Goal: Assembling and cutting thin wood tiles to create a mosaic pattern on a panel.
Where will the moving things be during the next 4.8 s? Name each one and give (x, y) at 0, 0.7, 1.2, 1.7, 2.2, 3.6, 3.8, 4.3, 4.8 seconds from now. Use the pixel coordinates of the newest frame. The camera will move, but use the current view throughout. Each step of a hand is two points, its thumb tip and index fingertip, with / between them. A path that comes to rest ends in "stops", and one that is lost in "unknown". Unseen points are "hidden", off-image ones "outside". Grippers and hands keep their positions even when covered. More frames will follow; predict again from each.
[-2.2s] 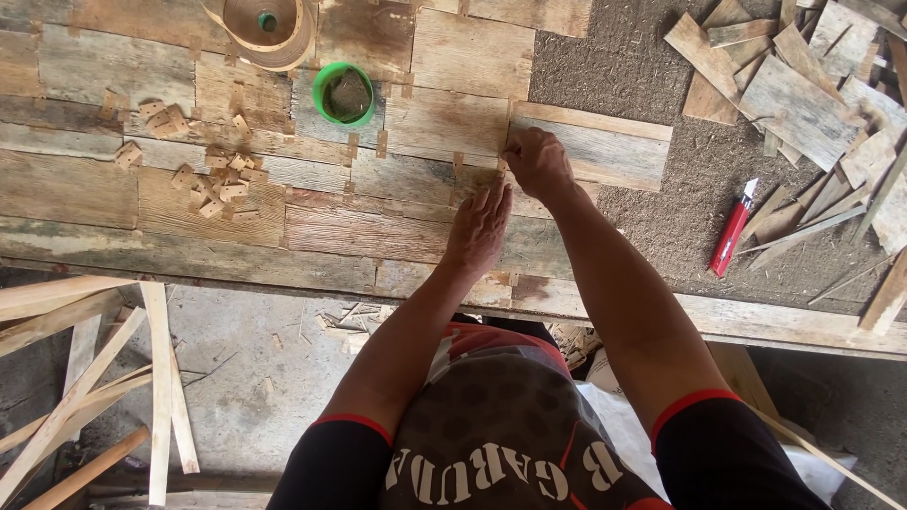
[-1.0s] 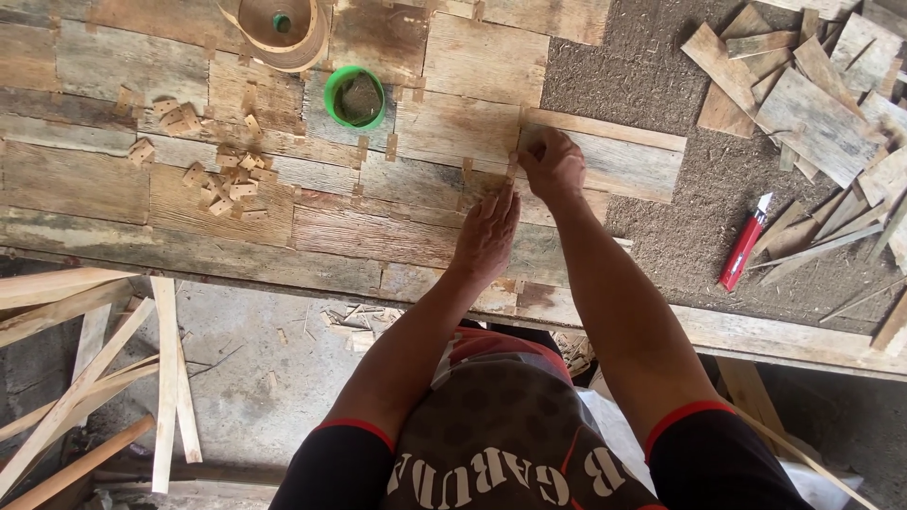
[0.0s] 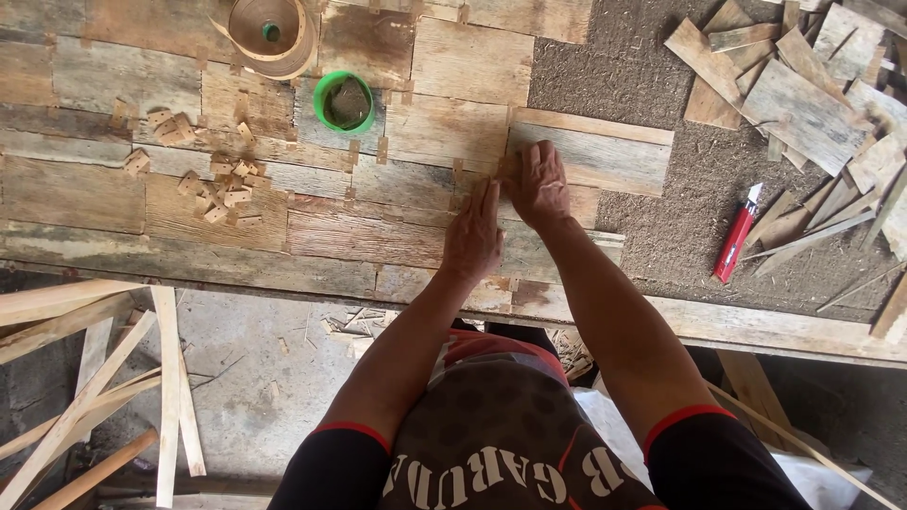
wide grey-brown wood tile: (805, 116) (805, 116) (805, 116) (805, 116) (805, 116) (797, 151) (720, 144) (623, 112) (626, 110)
red utility knife: (735, 238) (735, 238) (735, 238) (770, 249) (833, 287) stops
left hand: (503, 230)/(489, 180) (476, 275)/(469, 252) (452, 315)/(440, 318) (480, 329)/(464, 314) (484, 329)/(456, 308) (491, 310)/(462, 296) (494, 312)/(462, 293) (499, 321)/(467, 303) (498, 323)/(467, 305)
right hand: (494, 177)/(521, 151) (528, 264)/(545, 238) (695, 274)/(729, 268) (735, 264)/(764, 250) (799, 220)/(857, 203) (814, 207)/(818, 203) (755, 184)/(752, 181) (674, 129)/(672, 123) (670, 128)/(669, 120)

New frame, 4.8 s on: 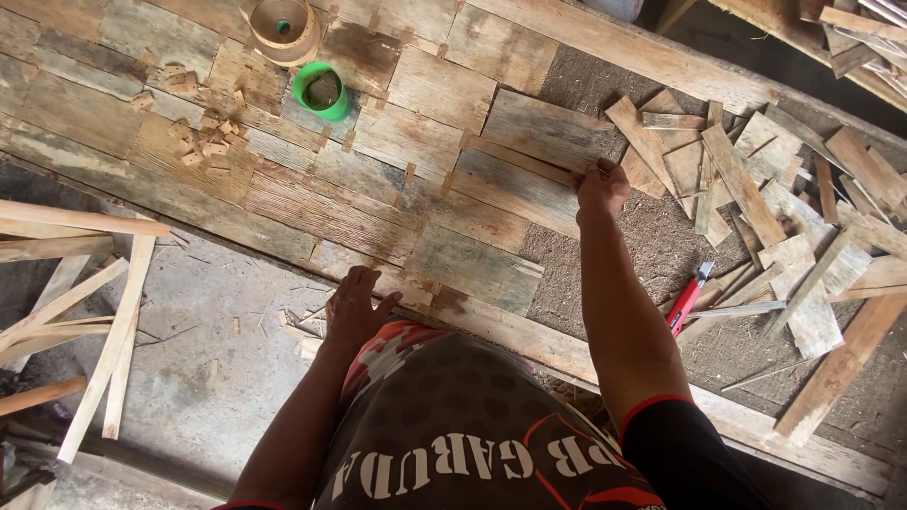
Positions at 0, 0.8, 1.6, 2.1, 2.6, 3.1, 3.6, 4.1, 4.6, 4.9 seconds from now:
wide grey-brown wood tile: (546, 135) (543, 133) (545, 135) (545, 135) (545, 135) (545, 135) (545, 135) (517, 137) (514, 143) (526, 139)
long tan wood strip: (660, 163) (660, 163) (660, 163) (659, 163) (665, 172) (693, 234) (720, 292) stops
pile of thin wood offcuts: (777, 215) (777, 215) (777, 215) (777, 215) (779, 214) (795, 239) (787, 268) stops
left hand: (400, 296)/(379, 275) (397, 295)/(377, 274) (398, 294)/(378, 274) (399, 293)/(380, 273) (400, 294)/(381, 274) (397, 289)/(378, 271) (410, 240)/(398, 227) (458, 188)/(454, 153) stops
right hand: (593, 165)/(595, 160) (592, 170)/(590, 164) (637, 174)/(627, 165) (623, 162)/(641, 122) (623, 147)/(644, 110) (659, 185)/(685, 155) (640, 203)/(663, 179) (548, 183)/(572, 143) (571, 164)/(573, 161) (581, 183)/(582, 185)

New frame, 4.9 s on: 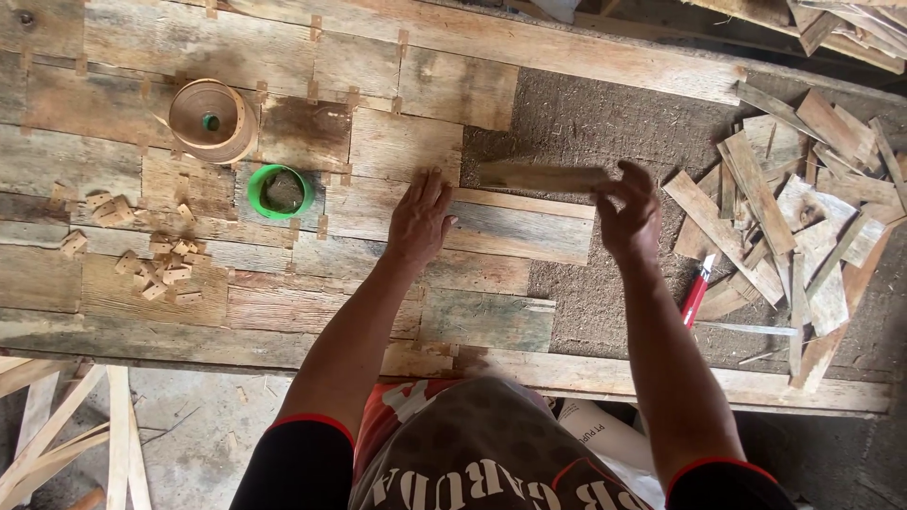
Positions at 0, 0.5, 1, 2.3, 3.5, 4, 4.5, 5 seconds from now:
wide grey-brown wood tile: (543, 177) (540, 199) (533, 168) (518, 170) (518, 163) (523, 162) stops
right hand: (596, 190)/(597, 192) (591, 217)/(604, 202) (588, 189)/(591, 184) (577, 186)/(580, 180) (578, 178)/(579, 174) (583, 170)/(586, 171) (588, 170)/(592, 167) (591, 172)/(591, 167)

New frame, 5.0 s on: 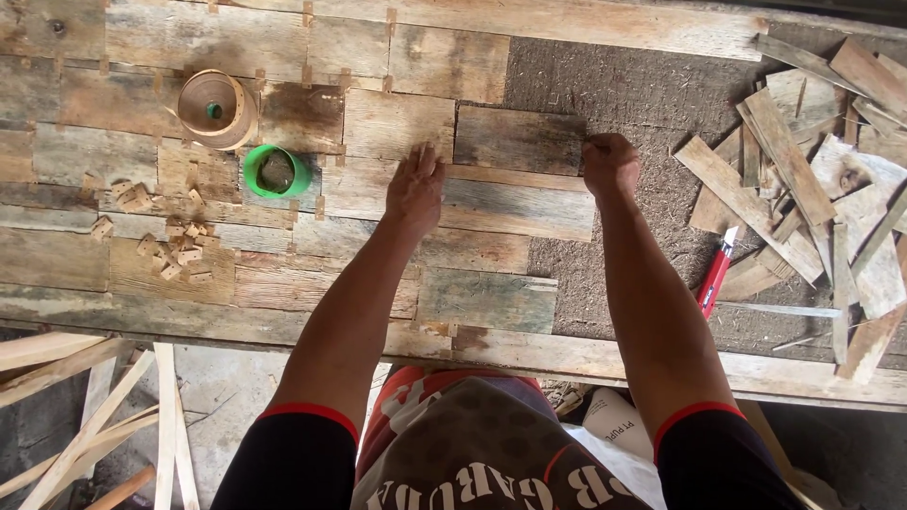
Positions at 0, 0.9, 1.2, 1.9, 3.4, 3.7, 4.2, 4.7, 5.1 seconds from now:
long tan wood strip: (750, 208) (754, 212) (767, 208) (593, 178) (432, 150) stops
left hand: (440, 192)/(440, 153) (427, 196)/(444, 157) (428, 195)/(443, 155) (418, 174)/(432, 152) (435, 157)/(436, 121) stops
right hand: (590, 149)/(590, 143) (703, 192)/(727, 162) (736, 187)/(757, 152) (539, 208)/(536, 204) (415, 244)/(453, 213) stops

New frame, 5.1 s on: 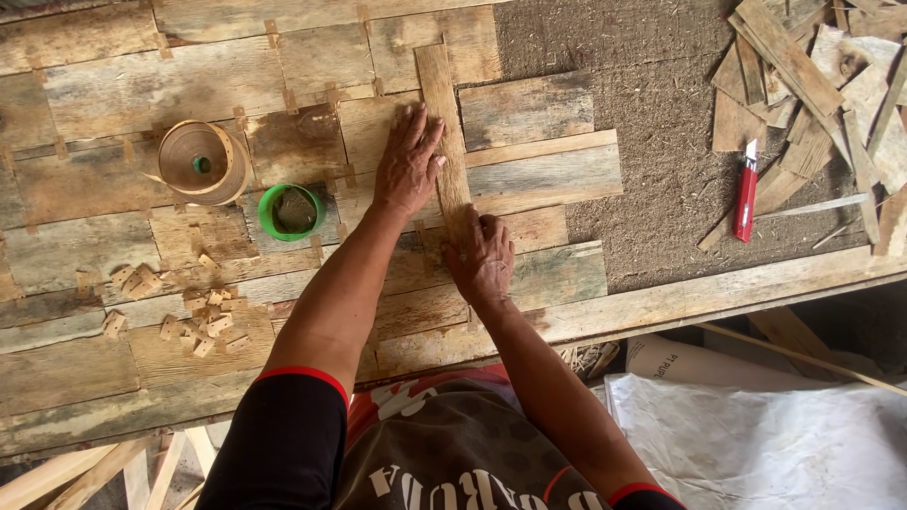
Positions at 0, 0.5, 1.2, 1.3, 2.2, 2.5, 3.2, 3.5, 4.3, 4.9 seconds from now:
red utility knife: (745, 194) (745, 194) (745, 194) (745, 194) (745, 194) (745, 194) (750, 193) (751, 193) (467, 135) (452, 124)
long tan wood strip: (448, 142) (448, 142) (448, 143) (448, 143) (448, 147) (447, 150) (450, 158) stops
left hand: (442, 154)/(440, 113) (443, 156)/(441, 113) (443, 157)/(440, 116) (444, 157)/(439, 116) (446, 158)/(440, 116) (435, 148)/(439, 121) (443, 132)/(442, 117) (447, 131)/(440, 115) (429, 154)/(445, 123) (436, 145)/(446, 126)
right hand: (446, 248)/(474, 202) (446, 248)/(473, 203) (447, 248)/(473, 204) (447, 247)/(473, 203) (447, 249)/(470, 209) (445, 251)/(472, 210) (730, 204)/(750, 193) (735, 201)/(749, 207) (480, 156)/(470, 128) (471, 153)/(464, 116)

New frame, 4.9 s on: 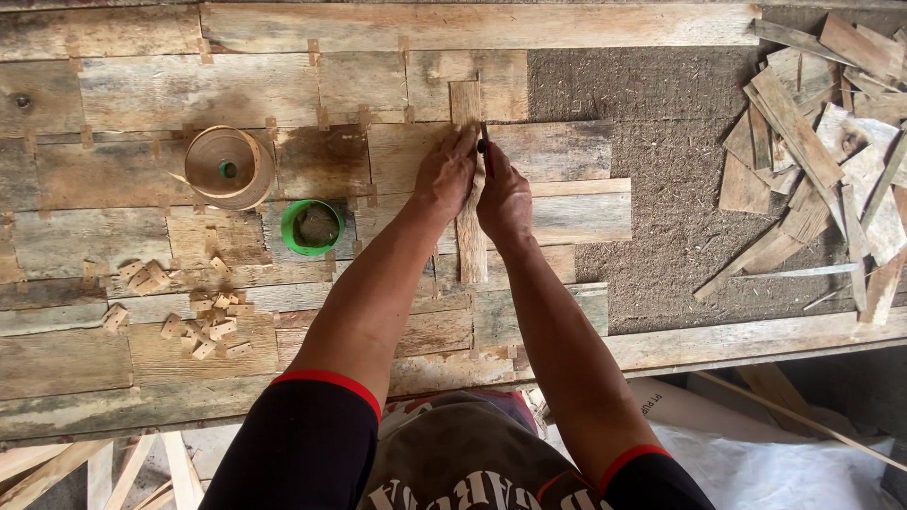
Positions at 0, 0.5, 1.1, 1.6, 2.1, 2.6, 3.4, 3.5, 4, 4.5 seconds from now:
red utility knife: (485, 152) (479, 151) (479, 157) (480, 165) (480, 179) (482, 188) (486, 197) (487, 197) (489, 158) (483, 134)
left hand: (462, 167)/(473, 149) (461, 161)/(471, 140) (458, 167)/(470, 134) (475, 146)/(472, 126) (462, 164)/(462, 157) (464, 164)/(463, 155) (474, 155)/(466, 157) (472, 158)/(466, 160) (471, 149)/(465, 145) (470, 149)/(468, 146)
right hand: (496, 179)/(494, 143) (495, 174)/(488, 146) (495, 181)/(488, 153) (495, 195)/(489, 164) (495, 207)/(492, 177) (495, 213)/(492, 189) (500, 223)/(496, 199) (499, 223)/(494, 197) (502, 181)/(498, 161) (498, 157)/(494, 129)

